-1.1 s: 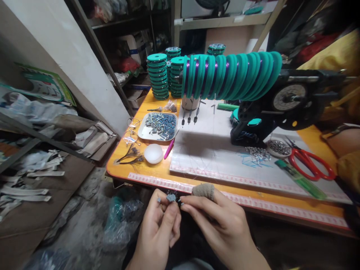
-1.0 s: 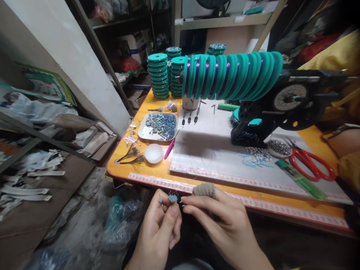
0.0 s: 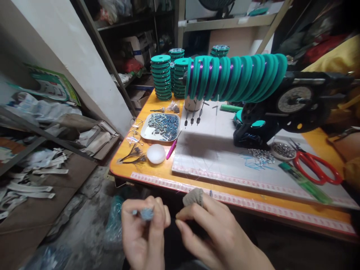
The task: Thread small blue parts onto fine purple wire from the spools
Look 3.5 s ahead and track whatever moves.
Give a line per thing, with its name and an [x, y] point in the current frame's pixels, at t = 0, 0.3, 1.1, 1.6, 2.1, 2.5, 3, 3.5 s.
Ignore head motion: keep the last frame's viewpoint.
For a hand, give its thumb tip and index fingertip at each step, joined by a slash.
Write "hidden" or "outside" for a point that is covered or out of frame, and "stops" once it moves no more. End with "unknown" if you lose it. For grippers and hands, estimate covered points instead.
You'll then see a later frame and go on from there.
bundle of small blue tubes: [146, 214] [150, 211] [115, 229] [162, 206] [145, 206] [138, 202] [136, 200] [143, 207]
fine purple wire: [175, 218] [175, 217] [183, 214] [188, 212] [185, 211] [180, 215] hidden hidden
left hand: [157, 208]/[153, 214] [161, 202]/[169, 205] [130, 224]/[127, 241] [189, 214]/[189, 205] [169, 210]/[174, 218] [161, 215]/[165, 226] [159, 214]/[160, 226] [162, 218]/[164, 231]
right hand: [186, 218]/[178, 223] [186, 217]/[179, 225] [189, 216]/[190, 233] [196, 211]/[191, 228] [190, 212]/[180, 213] [189, 218]/[179, 215] [185, 214]/[177, 215] [183, 216]/[177, 220]

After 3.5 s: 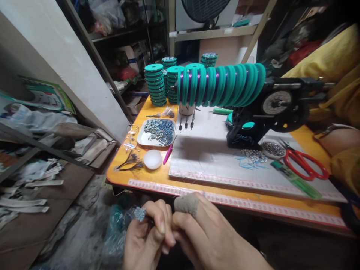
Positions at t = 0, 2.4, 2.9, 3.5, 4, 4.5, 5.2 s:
bundle of small blue tubes: [139, 214] hidden [173, 220] [158, 199] [174, 195] [164, 195] [167, 197]
fine purple wire: hidden hidden [183, 206] [182, 198] [179, 198] [182, 200] [184, 204]
right hand: [180, 221]/[175, 225] [203, 137]/[202, 147] [197, 238]/[184, 225] [191, 204]/[182, 205] [182, 197]/[176, 198] [189, 200]/[184, 199] [193, 200]/[187, 200]

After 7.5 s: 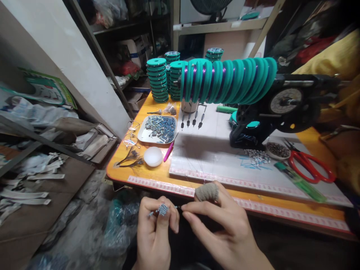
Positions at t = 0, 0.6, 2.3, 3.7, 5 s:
bundle of small blue tubes: [163, 210] [172, 210] hidden [155, 178] [153, 197]
fine purple wire: [179, 208] [181, 213] hidden [175, 196] [181, 209]
left hand: [163, 206]/[166, 219] [174, 205]/[172, 221] unknown
right hand: [191, 209]/[185, 214] [189, 209]/[181, 208] [197, 206]/[199, 227] [187, 208]/[174, 214] [191, 215]/[201, 239]

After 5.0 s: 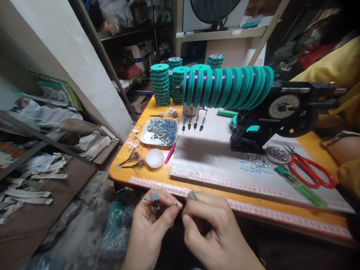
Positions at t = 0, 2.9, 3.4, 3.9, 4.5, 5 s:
bundle of small blue tubes: [154, 197] hidden hidden [150, 207] [178, 193] [176, 199]
fine purple wire: [182, 209] hidden hidden hidden [184, 196] [183, 203]
right hand: [191, 215]/[200, 239] [267, 34]/[235, 58] [260, 67]/[250, 46] [183, 225]/[177, 230] [189, 196]/[186, 198] [190, 204]/[185, 205]

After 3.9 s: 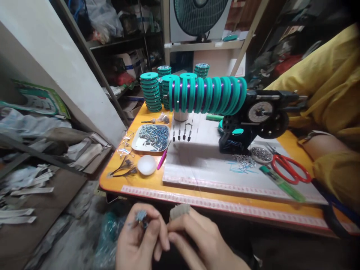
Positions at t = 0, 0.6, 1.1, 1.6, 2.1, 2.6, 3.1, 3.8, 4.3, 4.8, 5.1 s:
bundle of small blue tubes: [141, 217] [170, 199] [168, 205] [161, 216] [157, 222] [161, 224] [158, 217] [164, 214] [157, 219] [154, 224] [160, 226]
fine purple wire: hidden [176, 202] [175, 209] [174, 215] [172, 219] [174, 223] [171, 228] [170, 217] [170, 221] [169, 223] [172, 225]
left hand: [158, 214]/[156, 218] [172, 202]/[174, 209] [168, 208]/[170, 218] [158, 215]/[162, 225] [157, 218]/[160, 231] [159, 221]/[164, 234] [159, 217]/[159, 228] [166, 216]/[164, 228] [159, 218]/[160, 233] [154, 222]/[158, 235] [158, 223]/[161, 237]
right hand: [175, 232]/[169, 237] [180, 201]/[177, 203] [181, 210]/[176, 211] [182, 217]/[178, 217] [181, 221]/[175, 221] [179, 223]/[174, 221] [179, 227]/[175, 236] [176, 217]/[170, 215] [178, 222]/[171, 222] [178, 225]/[173, 227] [176, 226]/[171, 221]

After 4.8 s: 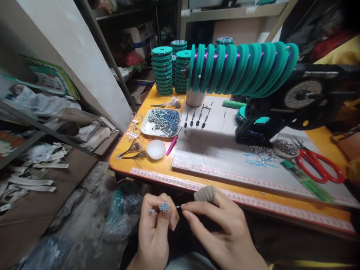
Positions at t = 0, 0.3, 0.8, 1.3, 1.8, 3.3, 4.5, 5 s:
bundle of small blue tubes: [164, 207] [169, 209] [124, 194] [173, 200] [165, 199] [163, 196] hidden hidden
fine purple wire: [179, 207] [182, 209] [196, 210] [179, 203] [180, 205] [178, 212] [187, 207] [190, 205]
left hand: [164, 205]/[167, 217] [167, 206]/[170, 220] [141, 193]/[139, 201] [175, 202]/[173, 212] [169, 199]/[167, 211] [171, 200]/[168, 212] [162, 131]/[162, 134] [160, 122]/[162, 120]
right hand: [189, 211]/[183, 212] [187, 211]/[182, 206] [202, 212]/[202, 224] [187, 201]/[181, 200] [188, 206]/[182, 205] [187, 211]/[183, 218] [198, 206]/[193, 209] [199, 204]/[196, 208]

